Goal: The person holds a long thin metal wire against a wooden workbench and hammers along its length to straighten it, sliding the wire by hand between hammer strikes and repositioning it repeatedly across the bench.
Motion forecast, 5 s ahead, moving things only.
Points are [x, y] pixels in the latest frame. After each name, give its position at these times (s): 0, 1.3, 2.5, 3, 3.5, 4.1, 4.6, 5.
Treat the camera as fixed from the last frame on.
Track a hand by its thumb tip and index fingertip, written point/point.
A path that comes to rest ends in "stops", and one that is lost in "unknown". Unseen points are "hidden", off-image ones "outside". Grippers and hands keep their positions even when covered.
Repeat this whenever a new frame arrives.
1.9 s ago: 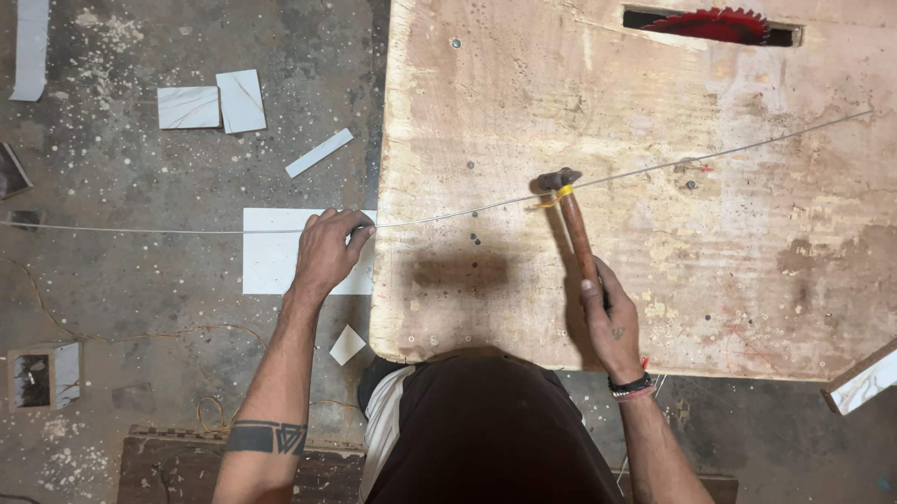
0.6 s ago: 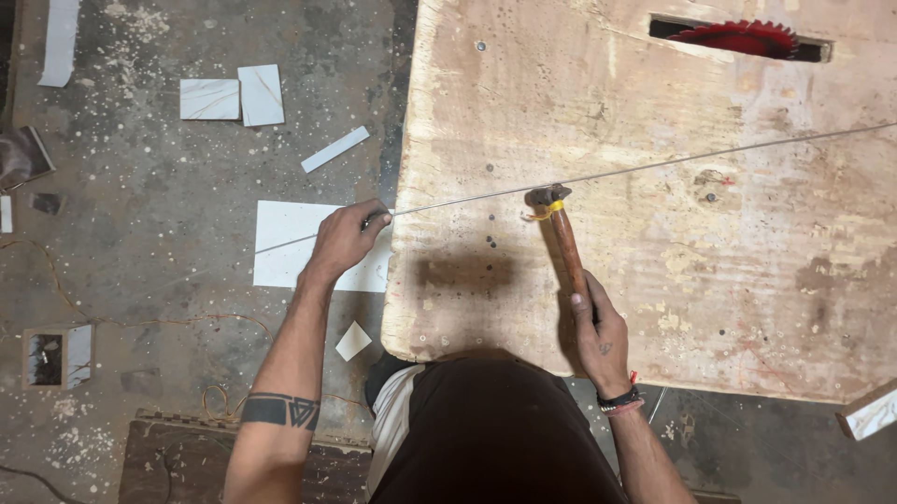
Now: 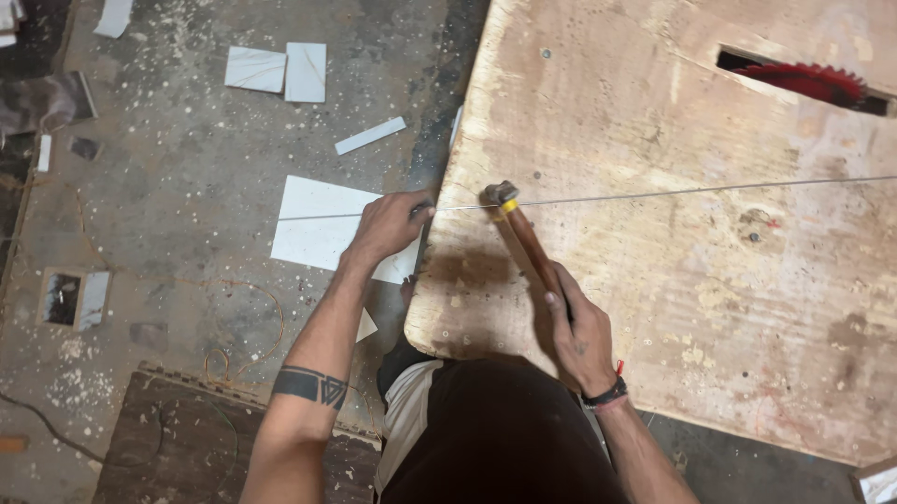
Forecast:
wooden-handled hammer: [530, 245] [568, 253] [648, 241] [647, 248] [549, 240] [553, 244] [594, 240] [636, 242]
long thin metal wire: [526, 203] [502, 204] [519, 204] [530, 192] [572, 192] [570, 193] [532, 198] [540, 197]
left hand: [433, 210]/[431, 204] [424, 210]/[423, 204] [402, 215]/[394, 214] [383, 216]/[381, 213] [421, 208]/[414, 213] stops
right hand: [549, 292]/[556, 260] [580, 297]/[589, 269] [653, 282]/[663, 266] [642, 292]/[653, 275] [567, 293]/[573, 263] [572, 292]/[579, 264] [605, 287]/[618, 265] [632, 289]/[646, 269]

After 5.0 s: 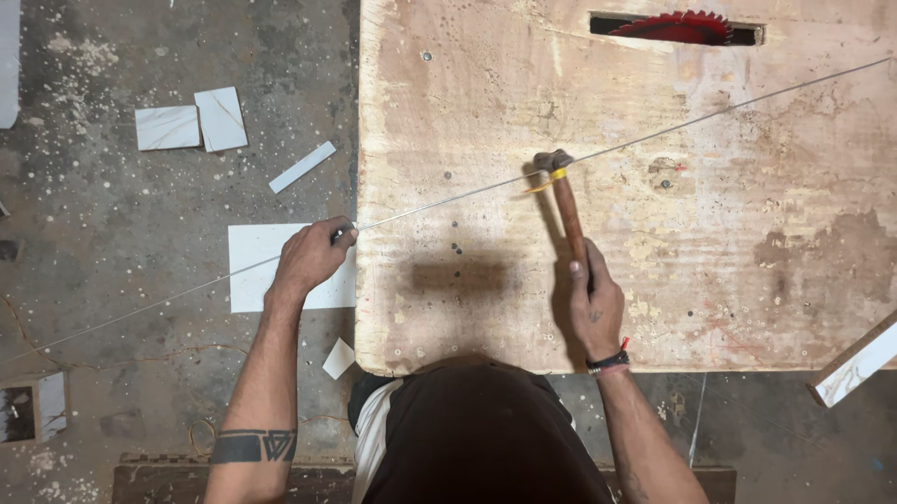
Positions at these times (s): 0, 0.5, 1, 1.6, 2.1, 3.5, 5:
wooden-handled hammer: [569, 214] [546, 218] [490, 234] [431, 253] [474, 242] [537, 233] [528, 218]
long thin metal wire: [469, 193] [473, 193] [441, 205] [437, 207] [465, 198] [468, 190] [466, 188]
right hand: [575, 260]/[586, 238] [562, 265]/[569, 242] [518, 277]/[519, 253] [467, 290]/[463, 255] [509, 282]/[508, 255] [548, 281]/[552, 257] [546, 262]/[552, 239]

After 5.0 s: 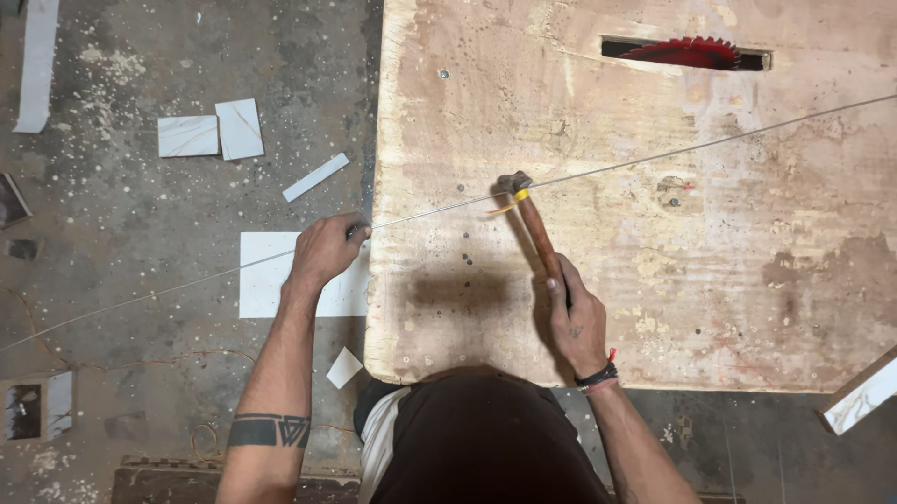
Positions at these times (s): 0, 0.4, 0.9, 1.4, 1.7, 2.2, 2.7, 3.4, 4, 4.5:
wooden-handled hammer: [537, 231] [556, 229] [527, 238] [471, 247] [459, 248] [484, 249] [508, 238] [518, 244] [573, 238] [577, 246]
long thin metal wire: [476, 200] [480, 199] [476, 201] [477, 200] [487, 197] [506, 194] [516, 195] [517, 197] [512, 200] [505, 207]
left hand: [366, 231]/[365, 227] [365, 231]/[362, 229] [367, 232]/[364, 228] [374, 231]/[371, 221] [366, 236]/[362, 232] [319, 249]/[316, 246] [370, 235]/[366, 230] stops
right hand: [554, 275]/[560, 253] [573, 273]/[581, 254] [553, 278]/[559, 255] [501, 286]/[502, 259] [492, 287]/[493, 260] [507, 292]/[508, 270] [529, 291]/[531, 265] [543, 284]/[547, 262] [584, 287]/[590, 267] [585, 295]/[592, 277]

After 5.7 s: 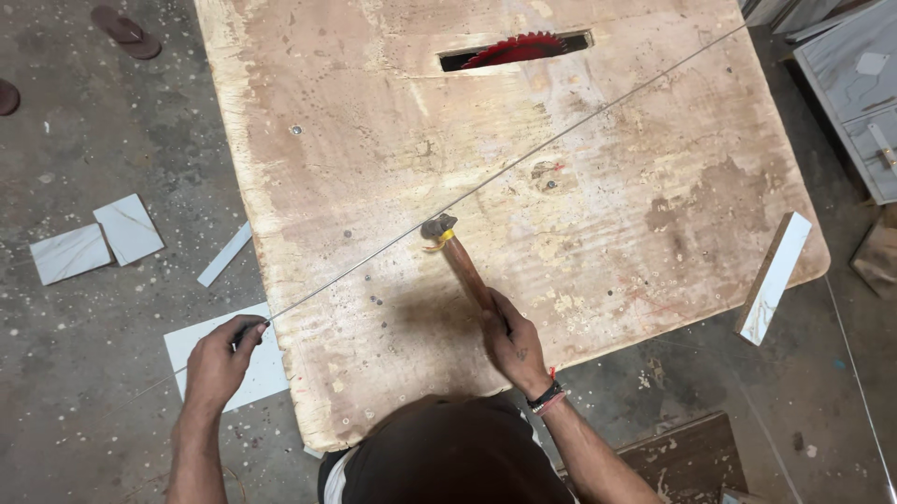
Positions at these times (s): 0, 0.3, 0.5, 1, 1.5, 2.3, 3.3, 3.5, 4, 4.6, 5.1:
wooden-handled hammer: [465, 269] [466, 271] [468, 269] [484, 264] [423, 273] [432, 268] [475, 237] [493, 229] [480, 232] [441, 264] [430, 268]
long thin metal wire: [469, 192] [470, 200] [470, 199] [435, 210] [436, 205] [440, 202] [465, 187] [453, 195] [469, 188] [455, 209] [460, 200]
left hand: [261, 328]/[259, 321] [263, 330]/[260, 322] [267, 323]/[262, 316] [278, 314]/[275, 312] [281, 307]/[278, 309] [282, 306]/[282, 305] [279, 310]/[275, 313] [279, 309]/[274, 309] stops
right hand: [486, 312]/[489, 289] [486, 317]/[490, 293] [491, 314]/[490, 290] [500, 309]/[501, 287] [456, 309]/[453, 278] [459, 303]/[456, 273] [501, 274]/[505, 254] [510, 269]/[512, 247] [503, 274]/[506, 251] [474, 302]/[473, 276] [466, 305]/[466, 281]

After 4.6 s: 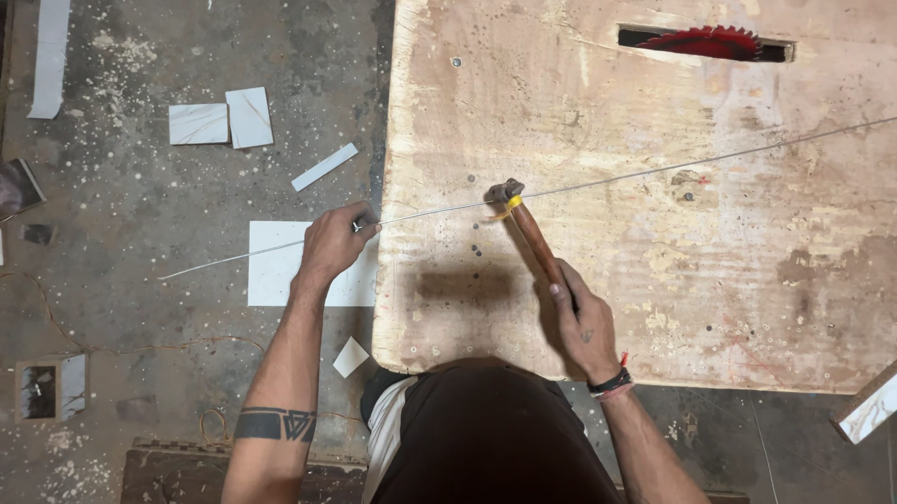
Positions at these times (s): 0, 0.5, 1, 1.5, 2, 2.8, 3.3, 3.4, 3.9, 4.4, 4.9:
wooden-handled hammer: [534, 238] [521, 239] [608, 229] [596, 222] [612, 230] [576, 237] [543, 238] [530, 243] [543, 237] [591, 227] [593, 229]
long thin metal wire: [568, 189] [576, 181] [568, 184] [562, 184] [562, 188] [600, 185] [607, 173] [608, 171] [609, 172] [623, 170] [629, 170]
left hand: [379, 227]/[369, 221] [377, 231]/[368, 222] [373, 230]/[369, 229] [373, 228]/[368, 224] [372, 227]/[364, 222] [334, 243]/[337, 241] [372, 230]/[372, 231] [372, 230]/[372, 231] [370, 231]/[370, 232] [370, 234]/[369, 234] [294, 250]/[292, 245]
right hand: [555, 285]/[560, 261] [545, 285]/[550, 263] [607, 278]/[611, 261] [609, 269]/[616, 250] [616, 277]/[625, 258] [586, 284]/[585, 266] [561, 290]/[567, 266] [550, 288]/[554, 262] [565, 282]/[571, 258] [603, 271]/[612, 252] [602, 271]/[610, 253]

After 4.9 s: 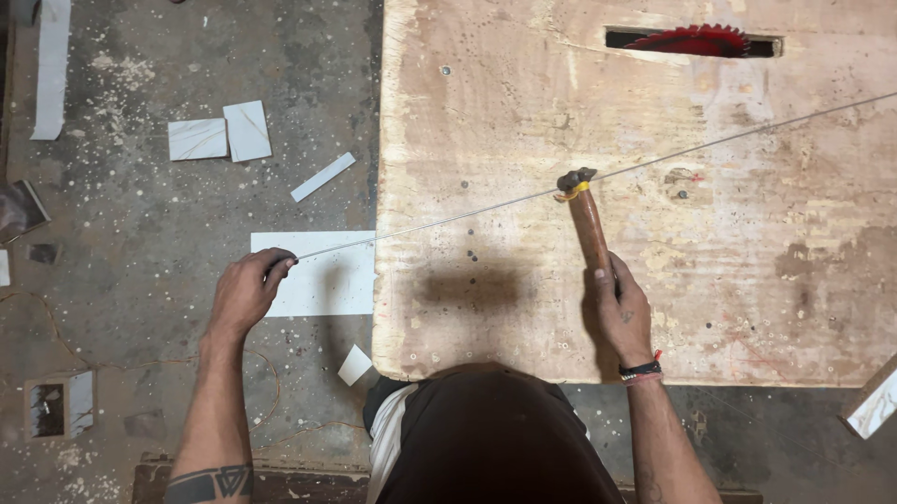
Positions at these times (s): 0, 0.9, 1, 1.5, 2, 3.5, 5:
wooden-handled hammer: [590, 230] [496, 250] [503, 246] [525, 250] [547, 244] [604, 223] [609, 226]
long thin metal wire: [624, 169] [639, 162] [640, 163] [643, 164] [650, 158] [670, 157] [658, 166]
left hand: [293, 261]/[291, 257] [376, 241]/[375, 239] [375, 242]/[375, 237] [373, 241]/[371, 237] [370, 241]/[367, 239] [363, 245]/[361, 240] [363, 248]/[354, 242]
right hand: [601, 272]/[608, 253] [526, 292]/[528, 267] [530, 292]/[532, 266] [551, 291]/[553, 271] [562, 287]/[568, 265] [618, 266]/[625, 251] [617, 275]/[622, 258]

